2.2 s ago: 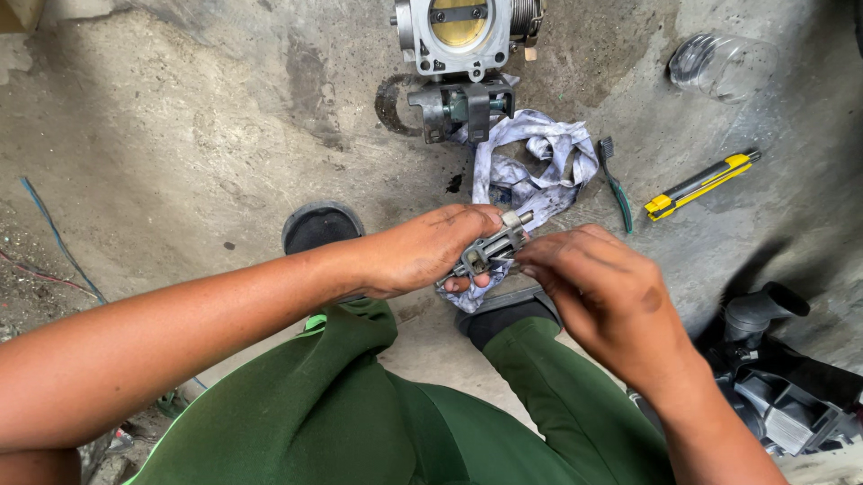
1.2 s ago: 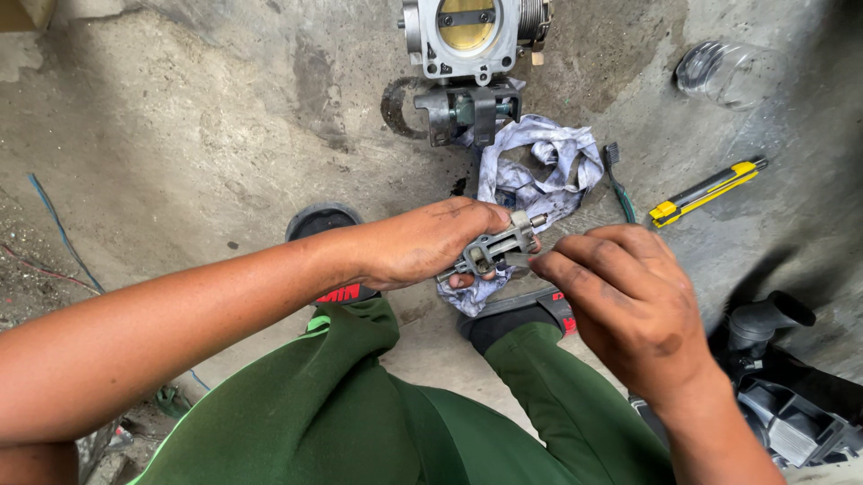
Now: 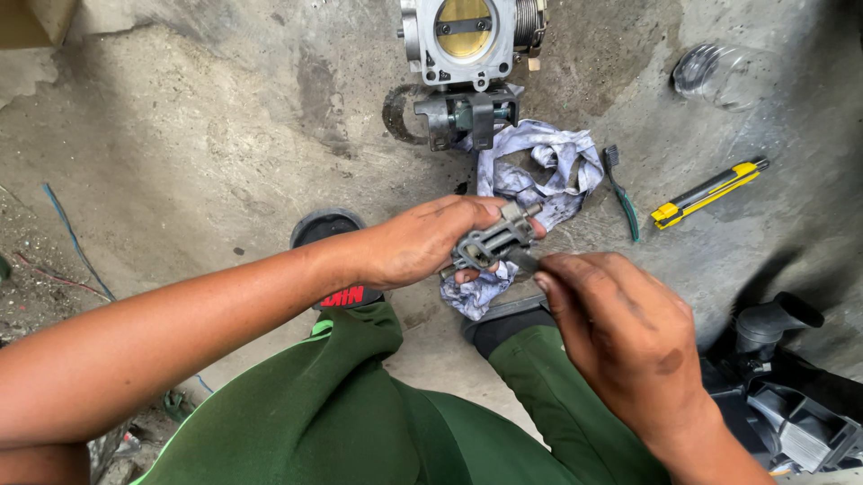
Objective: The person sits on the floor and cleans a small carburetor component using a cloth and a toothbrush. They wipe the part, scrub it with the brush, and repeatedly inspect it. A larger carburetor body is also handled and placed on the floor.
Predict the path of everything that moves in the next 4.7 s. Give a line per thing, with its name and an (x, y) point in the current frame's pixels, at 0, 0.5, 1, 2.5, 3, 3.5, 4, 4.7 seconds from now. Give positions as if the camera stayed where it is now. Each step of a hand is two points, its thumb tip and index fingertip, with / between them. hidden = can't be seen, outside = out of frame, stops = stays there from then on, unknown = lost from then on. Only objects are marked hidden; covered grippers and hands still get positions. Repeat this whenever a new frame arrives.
small grey metal valve housing: (495, 240) (493, 238) (492, 235) (485, 218) (485, 217) (472, 217) (486, 230) (488, 218)
loose flat metal blade with red mark: (527, 261) (525, 239) (530, 249) (512, 228) (543, 227) (574, 226) (519, 238) (529, 223)
left hand: (482, 211)/(502, 212) (491, 218)/(511, 215) (489, 215)/(511, 211) (485, 204)/(503, 205) (483, 201)/(502, 207) (460, 183)/(491, 215) (480, 198)/(507, 226) (482, 186)/(502, 212)
right hand: (545, 283)/(552, 262) (536, 259)/(546, 241) (535, 254)/(537, 237) (521, 245)/(532, 233) (519, 233)/(527, 226) (581, 237)/(590, 222) (542, 269)/(530, 244) (546, 243)/(554, 231)

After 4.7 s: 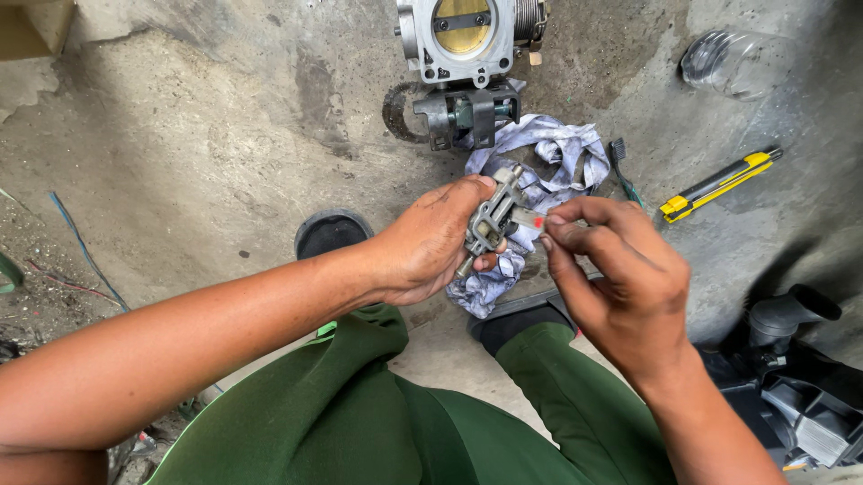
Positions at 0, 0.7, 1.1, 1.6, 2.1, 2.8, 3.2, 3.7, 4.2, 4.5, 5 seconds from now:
small grey metal valve housing: (492, 216) (489, 216) (503, 242) (503, 242) (501, 249) (503, 263) (503, 279) (491, 267) (486, 257) (471, 254) (452, 244)
stained pale lavender cloth: (541, 178) (540, 177) (546, 177) (541, 177) (549, 176) (550, 180) (542, 181) (542, 185) (541, 184) (532, 199) (536, 204)
loose flat metal blade with red mark: (534, 221) (529, 226) (571, 232) (534, 258) (572, 254) (534, 282) (547, 275) (562, 267) (599, 191) (619, 151) (655, 140)
left hand: (486, 183)/(507, 209) (479, 183)/(502, 214) (502, 209)/(522, 245) (503, 214)/(523, 230) (497, 215)/(537, 252) (507, 229)/(531, 265) (505, 245)/(516, 276) (497, 237)/(508, 271) (491, 230)/(503, 263) (473, 226)/(481, 264) (454, 217)/(466, 248)
right hand: (552, 241)/(559, 228) (542, 249)/(544, 230) (601, 245)/(600, 225) (567, 284)/(558, 252) (608, 270)/(607, 245) (584, 311)/(562, 274) (568, 327)/(531, 286) (605, 285)/(587, 257) (546, 294)/(514, 264) (620, 191)/(618, 179) (652, 164)/(682, 137)

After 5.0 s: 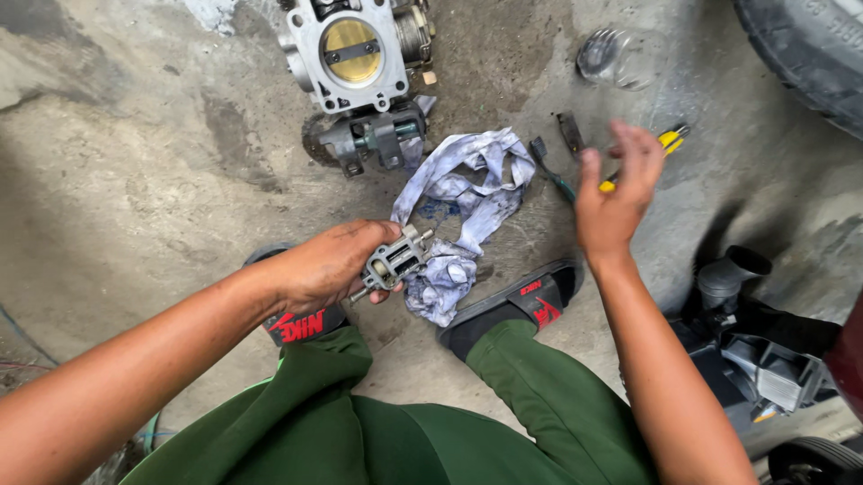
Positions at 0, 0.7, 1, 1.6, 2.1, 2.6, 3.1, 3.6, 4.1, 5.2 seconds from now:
small grey metal valve housing: (395, 260) (404, 286) (431, 273) (500, 233) (511, 183) (527, 199) (540, 206) (578, 220) (573, 210) (537, 202)
stained pale lavender cloth: (469, 209) (472, 236) (519, 251) (512, 185) (485, 212) (583, 248) (574, 226) (526, 179) (527, 178) (513, 169)
left hand: (392, 233)/(410, 261) (398, 281)/(404, 284) (427, 264)/(430, 276) (485, 196)/(503, 181) (492, 160)/(524, 165) (510, 163)/(538, 164) (524, 184)/(545, 180) (569, 224)/(574, 209) (566, 216)/(570, 203) (530, 197)/(530, 200)
right hand: (574, 156)/(595, 127) (507, 373)/(491, 346) (610, 389)/(585, 349) (534, 230)/(545, 227) (509, 267)/(514, 259) (666, 347)/(662, 343) (606, 242)/(603, 235) (563, 228)/(570, 218) (571, 220)/(587, 208) (545, 225)/(545, 214)

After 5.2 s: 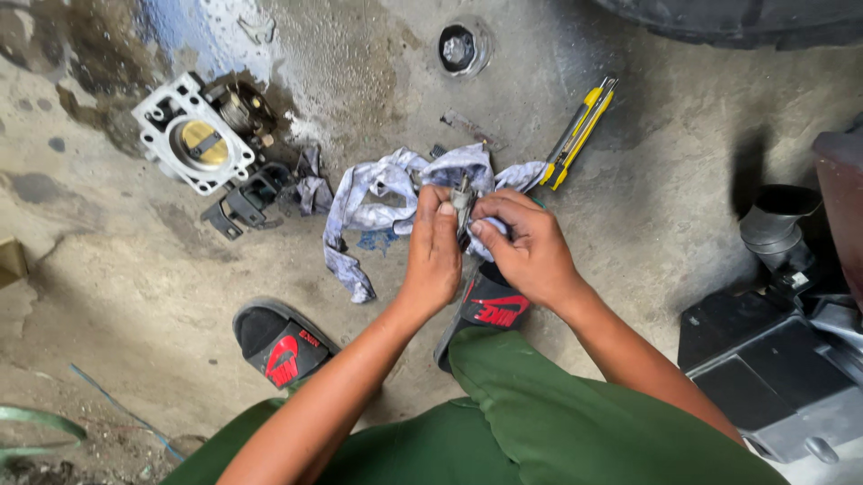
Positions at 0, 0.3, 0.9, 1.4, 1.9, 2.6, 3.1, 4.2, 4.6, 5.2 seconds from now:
small grey metal valve housing: (462, 206) (464, 207) (450, 203) (470, 201) (444, 178) (550, 220) hidden hidden hidden (668, 19)
stained pale lavender cloth: (425, 182) (429, 183) (479, 213) (405, 186) (423, 236) (433, 223) (498, 211) hidden outside (470, 3)
left hand: (449, 204)/(458, 205) (456, 219)/(461, 200) (431, 180)/(452, 186) (447, 186)/(462, 188) (425, 147)/(441, 153) (444, 248)/(446, 220) (535, 241)/(494, 164) unknown
right hand: (478, 226)/(475, 216) (490, 205)/(484, 199) (483, 279)/(478, 276) (488, 218)/(496, 215) (468, 261)/(465, 234) (586, 213)/(544, 184) (566, 252)/(509, 175) unknown

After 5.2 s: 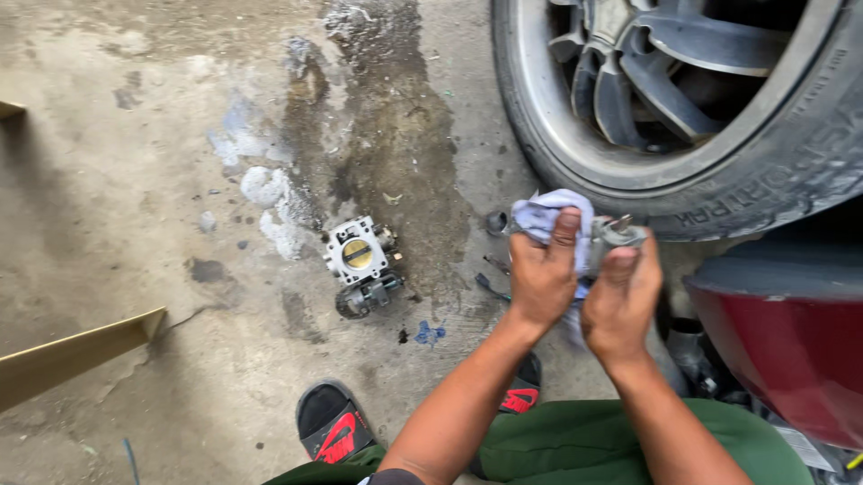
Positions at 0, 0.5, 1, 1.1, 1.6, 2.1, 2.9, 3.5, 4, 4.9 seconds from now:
small grey metal valve housing: (615, 240) (624, 240) (633, 237) (641, 242) (651, 241) (656, 241) (679, 239) (667, 236) (607, 232) hidden
stained pale lavender cloth: (553, 226) (531, 220) (458, 201) (473, 206) (511, 201) (506, 236) (513, 222) (502, 215) (517, 207) (612, 216)
left hand: (577, 213)/(597, 225) (473, 177)/(545, 178) (387, 189)/(429, 166) (402, 188)/(448, 168) (471, 188)/(499, 163) (516, 218)/(508, 201) (505, 194)/(527, 200) (468, 194)/(509, 180) (519, 209)/(549, 192) (621, 247)/(617, 198)
right hand: (622, 259)/(602, 238) (674, 246)/(614, 206) (684, 218)/(628, 187) (687, 230)/(619, 194) (701, 246)/(607, 198) (705, 246)/(621, 196) (726, 240)/(661, 200) (716, 239)/(645, 194) (637, 238)/(599, 205) (666, 265)/(626, 191)

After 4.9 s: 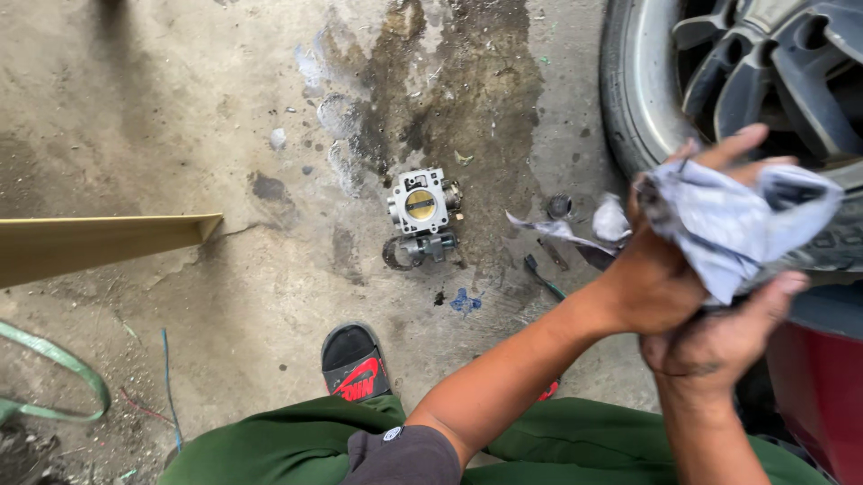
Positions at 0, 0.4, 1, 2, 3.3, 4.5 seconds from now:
small grey metal valve housing: hidden hidden hidden (769, 261) (726, 307) (692, 275)
stained pale lavender cloth: (732, 218) (777, 276) (672, 222) (596, 203) (591, 219) (638, 213)
left hand: (734, 254)/(744, 200) (738, 315)/(761, 283) (697, 246)/(703, 227) (569, 169)/(605, 159) (600, 206)/(615, 189) (638, 255)/(659, 214)
right hand: (803, 280)/(759, 194) (826, 262)/(798, 223) (693, 255)/(692, 227) (809, 247)/(773, 201) (815, 341)/(721, 278) (765, 245)/(730, 248)

